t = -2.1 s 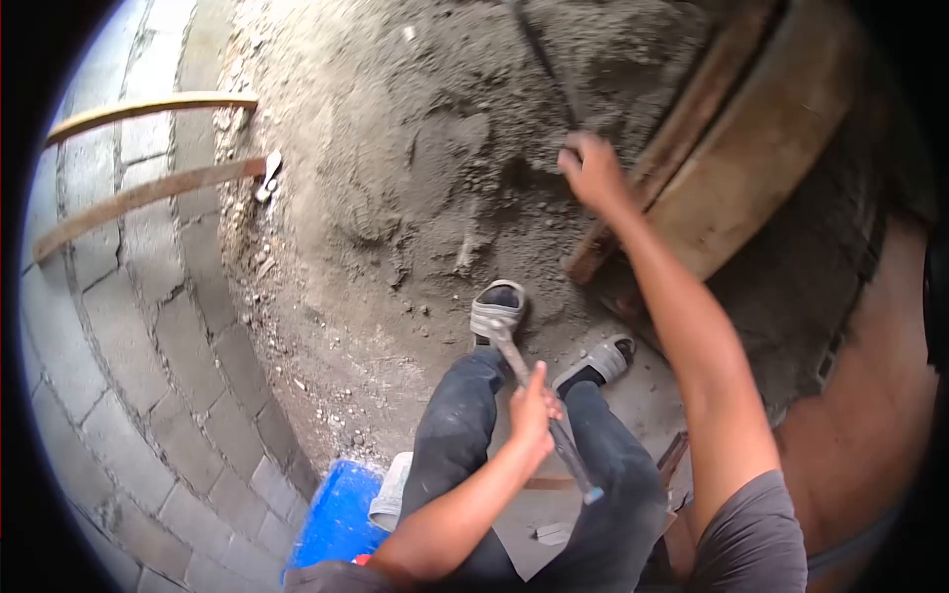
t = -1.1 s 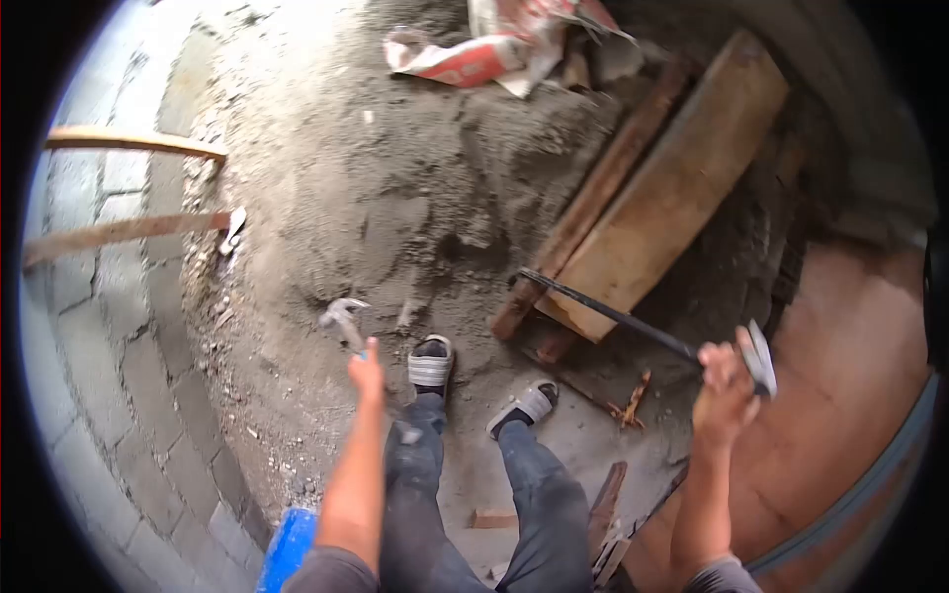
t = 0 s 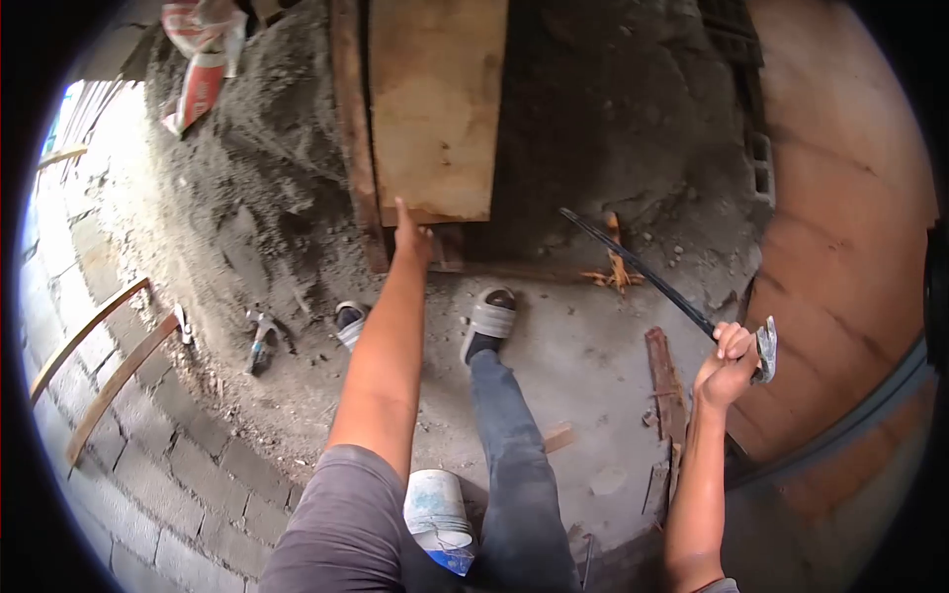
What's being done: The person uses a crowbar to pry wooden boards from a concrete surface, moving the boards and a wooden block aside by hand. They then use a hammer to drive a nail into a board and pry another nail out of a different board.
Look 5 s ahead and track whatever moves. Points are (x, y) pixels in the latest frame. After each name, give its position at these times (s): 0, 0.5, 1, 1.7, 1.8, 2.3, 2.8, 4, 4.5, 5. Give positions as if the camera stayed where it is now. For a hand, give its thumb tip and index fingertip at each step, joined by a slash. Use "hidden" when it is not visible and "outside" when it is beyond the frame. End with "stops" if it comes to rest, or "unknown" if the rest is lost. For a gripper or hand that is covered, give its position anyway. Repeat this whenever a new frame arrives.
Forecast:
black steel crowbar: (667, 291) (797, 354) hidden outside outside outside outside (653, 420) (620, 390) (621, 388)
plywood board with edge batten: (436, 96) (416, 82) outside hidden hidden (715, 488) (828, 392) (449, 7) (381, 16) (323, 16)
left hand: (399, 194)/(416, 210) (389, 226)/(404, 218) unknown
right hand: (755, 334)/(737, 357) (754, 358)/(732, 368) (766, 518)/(749, 522) outside outside outside outside (657, 380)/(652, 382) (630, 329)/(641, 329) (592, 283)/(588, 269)

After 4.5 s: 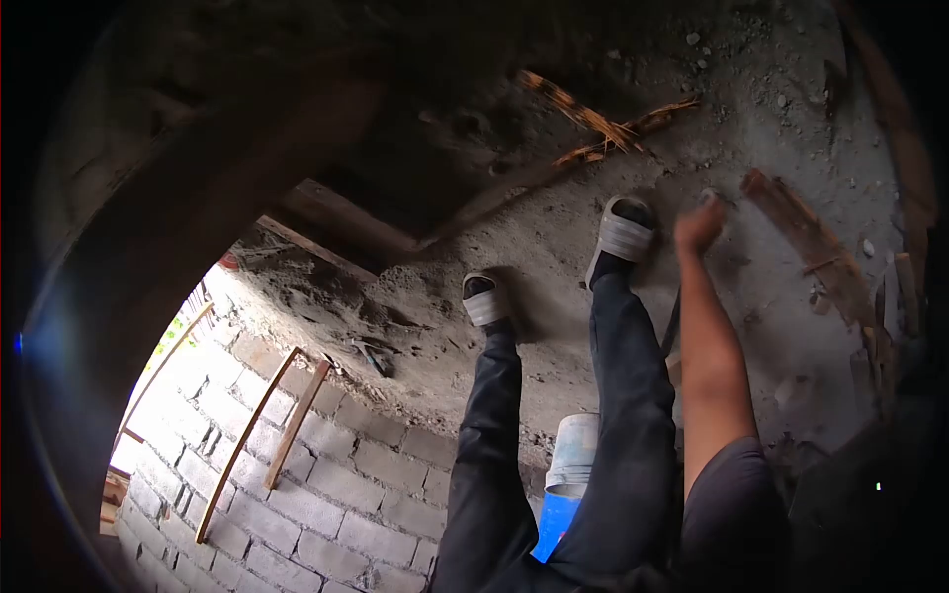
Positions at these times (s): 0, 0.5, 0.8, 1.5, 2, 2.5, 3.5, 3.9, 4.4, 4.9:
black steel crowbar: (675, 311) (682, 305) (687, 301) (697, 292) (697, 292) (697, 292) (697, 292) (697, 292) (687, 316) (695, 394)
plywood board with edge batten: (185, 208) (184, 221) (174, 264) (155, 280) (145, 311) (102, 398) (635, 274) (656, 257) (656, 257) (625, 256)
long splintered wood strip: (541, 173) (541, 173) (547, 253) (857, 283) hidden hidden hidden hidden hidden hidden
right hand: (683, 197)/(703, 190) (571, 166)/(556, 153) (594, 270)/(588, 248) unknown

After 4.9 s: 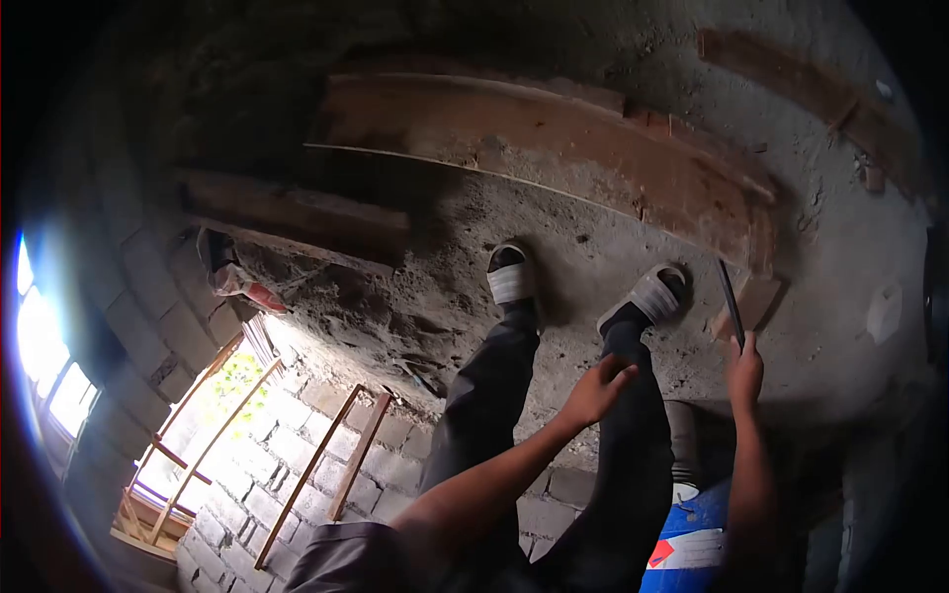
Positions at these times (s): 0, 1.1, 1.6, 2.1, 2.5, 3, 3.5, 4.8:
black steel crowbar: (731, 301) (742, 384) (692, 364) (638, 455) (675, 502) (738, 448) (683, 399) (609, 361)
plywood board with edge batten: (556, 148) (575, 182) (582, 157) (614, 192) stops
left hand: (631, 365)/(627, 363) (524, 237)/(522, 232) (542, 145)/(551, 149) (513, 248)/(517, 249) (596, 426)/(614, 387) (715, 467)/(681, 457) (681, 423)/(671, 442) (549, 372)/(549, 376)
right hand: (736, 334)/(742, 335) (781, 384)/(787, 386) (725, 427)/(714, 433) (636, 540)/(644, 535) (704, 474)/(718, 461) (661, 499)/(690, 483) (619, 495)/(613, 503) (563, 485)/(552, 491)

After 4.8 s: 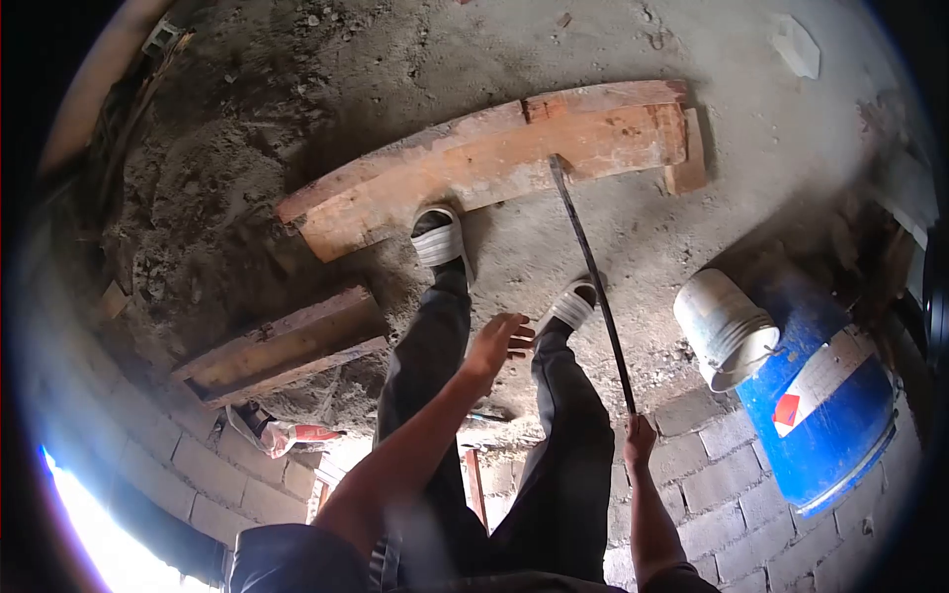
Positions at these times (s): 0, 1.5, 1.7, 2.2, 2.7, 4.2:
black steel crowbar: (595, 279) (643, 286) (610, 260) (589, 259) (635, 274) (603, 258)
left hand: (516, 312)/(526, 318) (568, 327)/(566, 330) (564, 321)/(563, 326) (582, 325)/(577, 331) (560, 304)/(563, 311) (570, 315)/(568, 324)
right hand: (636, 410)/(632, 423) (674, 394)/(668, 404) (647, 384)/(648, 389) (628, 373)/(628, 380) (662, 381)/(660, 391) (631, 364)/(631, 368)

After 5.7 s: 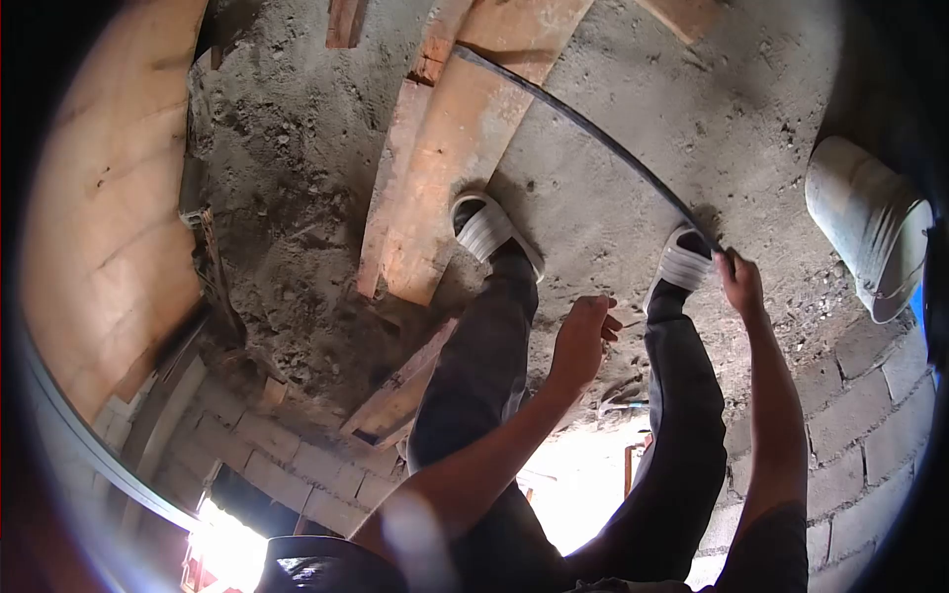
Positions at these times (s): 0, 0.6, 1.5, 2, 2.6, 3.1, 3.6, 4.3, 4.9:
black steel crowbar: (615, 148) (640, 126) (603, 81) (591, 46) (358, 114) (319, 115) (362, 190) (548, 4) (597, 15)
plywood board with edge batten: (460, 111) (454, 105) (448, 99) (434, 84) (422, 77) stops
left hand: (599, 297)/(614, 304) (624, 311)/(636, 316) (601, 260)/(603, 269) (614, 217)/(628, 229) (471, 393)/(588, 348) (468, 363)/(601, 410) (573, 345)/(699, 372) (802, 44)/(863, 89) (796, 88)/(823, 104)
right hand: (718, 253)/(723, 261) (771, 230)/(788, 262) (762, 179)/(777, 201) (766, 140)/(788, 167) (385, 302)/(469, 306) unknown

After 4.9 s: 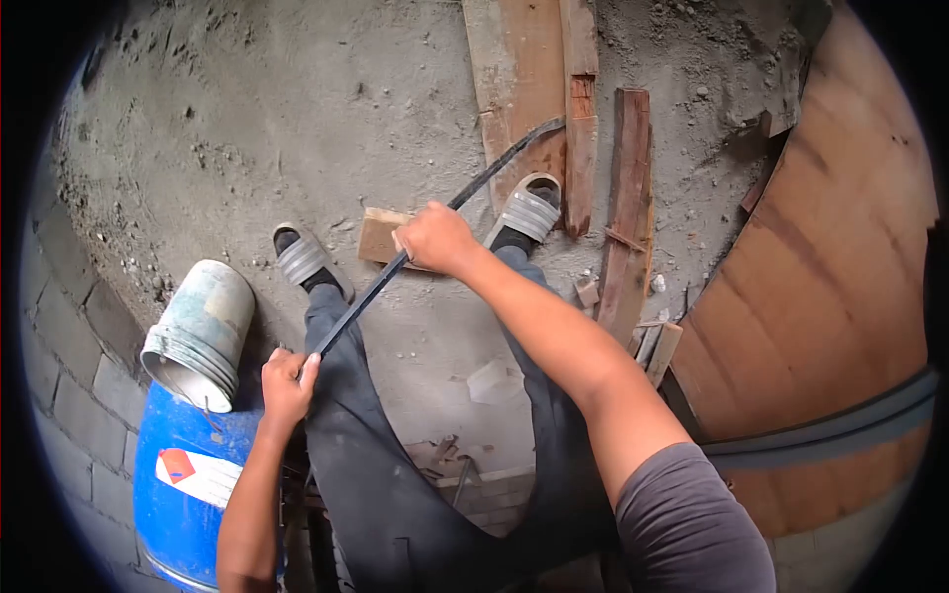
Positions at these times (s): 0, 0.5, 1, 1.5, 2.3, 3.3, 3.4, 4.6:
black steel crowbar: (415, 245) (406, 210) (384, 238) (413, 197) (426, 212) (630, 321) (557, 320) (559, 296)
left hand: (312, 352)/(300, 365) (302, 297)/(294, 303) (266, 352)/(256, 370) (294, 270)/(287, 275) (294, 319)/(278, 334) (644, 539)/(596, 528) (527, 530)/(481, 516) (537, 479)/(496, 509)
right hand: (407, 240)/(411, 241) (391, 222)/(396, 220) (368, 253)/(371, 252) (394, 210)/(397, 207) (405, 223)/(408, 226) (583, 282)/(594, 277) (521, 273)/(533, 270) (532, 242)/(546, 240)

